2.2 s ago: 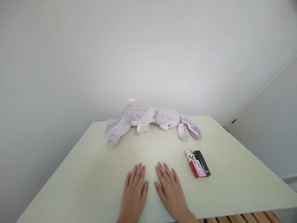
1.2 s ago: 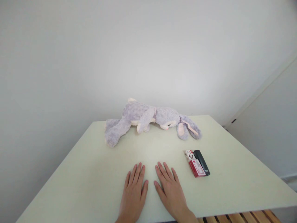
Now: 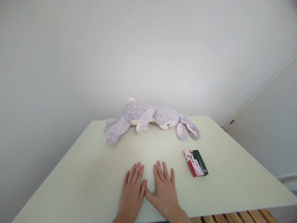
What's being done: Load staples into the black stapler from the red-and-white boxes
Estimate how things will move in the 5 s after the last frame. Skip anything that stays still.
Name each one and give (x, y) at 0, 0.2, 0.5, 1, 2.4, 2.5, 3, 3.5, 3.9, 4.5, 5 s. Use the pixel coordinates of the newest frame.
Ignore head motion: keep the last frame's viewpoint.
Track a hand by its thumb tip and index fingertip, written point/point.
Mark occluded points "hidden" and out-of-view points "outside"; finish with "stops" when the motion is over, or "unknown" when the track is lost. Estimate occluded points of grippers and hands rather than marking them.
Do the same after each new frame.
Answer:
black stapler: (200, 162) (200, 162) (200, 162) (200, 162) (201, 162) (197, 163) (149, 176) (160, 174) (160, 174) (169, 180) (151, 178)
pale staple box with red logo: hidden hidden hidden hidden hidden hidden hidden (137, 185) (137, 185) (138, 180) (150, 198)
red-bordered white staple box: (196, 168) (196, 168) (196, 168) (196, 168) (197, 167) (193, 169) (142, 183) (129, 182) (119, 181) stops
red-bordered white staple box: hidden hidden hidden hidden hidden hidden hidden (125, 171) (127, 159) stops
small white box with stapler picture: (188, 155) (188, 155) (188, 155) (188, 155) (191, 154) (188, 154) (138, 168) (139, 161) stops
right hand: (148, 186)/(154, 165) (148, 183)/(153, 165) (148, 186)/(153, 165) (147, 187)/(152, 166) (202, 156)/(198, 154) (195, 159)/(191, 157) (149, 174)/(148, 164) (161, 172)/(159, 165) (159, 173)/(160, 165) (171, 183)/(169, 173) (149, 181)/(147, 174)

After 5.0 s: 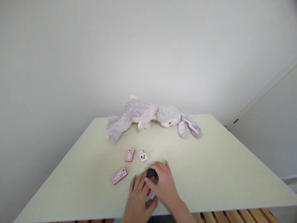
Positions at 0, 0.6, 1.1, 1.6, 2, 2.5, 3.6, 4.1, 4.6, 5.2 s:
black stapler: (152, 174) (163, 168) (162, 167) (162, 167) (162, 167) (162, 167) (162, 167) (161, 165) (152, 167) (155, 163)
pale staple box with red logo: (151, 193) (150, 186) (154, 183) (157, 184) (155, 184) (147, 186) (159, 185) (158, 183) (159, 186) (121, 184)
left hand: (152, 197)/(155, 177) (142, 194)/(145, 182) (147, 192)/(150, 182) (148, 191)/(150, 183) (145, 192)/(148, 177) (146, 191)/(147, 175) (150, 184)/(149, 190) (152, 186)/(151, 175) (156, 194)/(157, 179) (123, 186)/(121, 177)
right hand: (150, 177)/(148, 170) (187, 166)/(183, 165) (160, 181)/(161, 185) (164, 180)/(166, 188) (159, 176)/(159, 173) (144, 172)/(144, 171) (168, 183)/(169, 191) (171, 165)/(170, 160) (157, 171)/(155, 167) (161, 168)/(160, 165)

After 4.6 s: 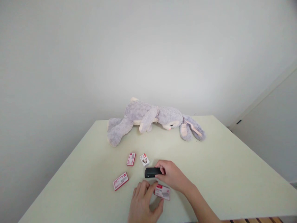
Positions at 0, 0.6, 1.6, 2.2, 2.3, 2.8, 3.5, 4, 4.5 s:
black stapler: (154, 172) (158, 168) (146, 171) (109, 180) stops
pale staple box with red logo: (162, 192) (123, 189) (140, 175) (101, 182) (99, 180) (99, 185) stops
red-bordered white staple box: (121, 181) (121, 179) hidden hidden hidden (92, 185) stops
red-bordered white staple box: (131, 159) (131, 159) (132, 160) (100, 166) (99, 164) (99, 167) stops
small white box with stapler picture: (144, 160) (144, 160) (139, 162) (105, 169) stops
left hand: (159, 200)/(159, 184) (124, 192)/(123, 182) (141, 174)/(138, 161) (101, 181)/(103, 168) (97, 180)/(99, 167) (145, 186)/(146, 171) (150, 187)/(151, 171) (150, 186)/(151, 170) unknown
right hand: (159, 176)/(157, 172) (163, 172)/(162, 169) (147, 171)/(149, 171) (110, 181)/(110, 178) (110, 180)/(111, 176) (167, 181)/(163, 167) (162, 183)/(160, 167) (162, 183)/(160, 167) unknown

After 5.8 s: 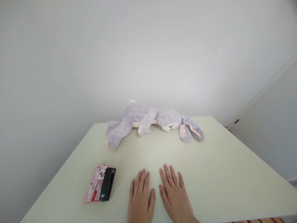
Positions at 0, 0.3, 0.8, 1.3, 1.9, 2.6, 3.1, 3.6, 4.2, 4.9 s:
black stapler: (108, 184) (108, 184) (108, 184) (108, 184) (108, 184) (108, 184) (108, 184) (124, 174) (152, 166) (160, 165)

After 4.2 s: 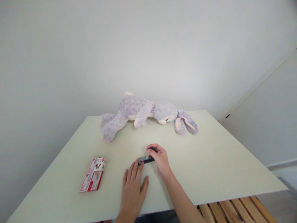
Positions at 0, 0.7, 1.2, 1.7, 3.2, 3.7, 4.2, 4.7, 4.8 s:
black stapler: (148, 157) (155, 156) (155, 156) (155, 156) (155, 156) (155, 156) (155, 156) (159, 161) (159, 162)
pale staple box with red logo: (96, 181) (96, 181) (96, 181) (95, 179) (148, 178) (158, 175) (155, 177) stops
left hand: (144, 178)/(144, 163) (147, 180)/(148, 188) (145, 181)/(146, 190) (109, 184)/(103, 179) (147, 184)/(148, 169) (145, 178)/(146, 169) (141, 174)/(141, 166) (146, 171)/(146, 165) (147, 172)/(146, 165)
right hand: (150, 151)/(149, 150) (148, 186)/(147, 191) (149, 181)/(148, 187) (152, 182)/(151, 192) (155, 176)/(154, 179) (167, 178)/(165, 171) (157, 182)/(154, 173) (150, 166)/(149, 168) (150, 167)/(149, 169)

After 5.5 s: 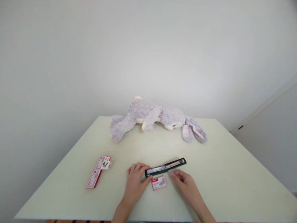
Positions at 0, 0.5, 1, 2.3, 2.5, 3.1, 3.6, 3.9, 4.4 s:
black stapler: (165, 167) (155, 169) (163, 167) (157, 172) (157, 174) stops
pale staple box with red logo: (159, 183) (159, 183) (146, 179) (151, 179) hidden hidden hidden hidden hidden
red-bordered white staple box: (94, 178) (94, 178) (94, 178) (144, 180) (150, 180) (150, 180) (150, 180) hidden hidden
red-bordered white staple box: (100, 162) (100, 162) (100, 162) (100, 162) (100, 162) (100, 161) (113, 188) (149, 178) (151, 180)
left hand: (150, 176)/(151, 169) (145, 175)/(148, 166) (142, 189)/(152, 169) (143, 190)/(146, 173) (151, 189)/(155, 174) (105, 162)/(108, 151) (108, 198)/(115, 181) (143, 189)/(151, 173) (138, 175)/(138, 163)
right hand: (171, 172)/(170, 176) (162, 174)/(160, 169) (163, 171)/(162, 164) (158, 177)/(157, 167) (158, 178)/(158, 169) (158, 179)/(158, 170) (158, 179)/(158, 170) (158, 179)/(157, 170) (161, 184)/(162, 170)

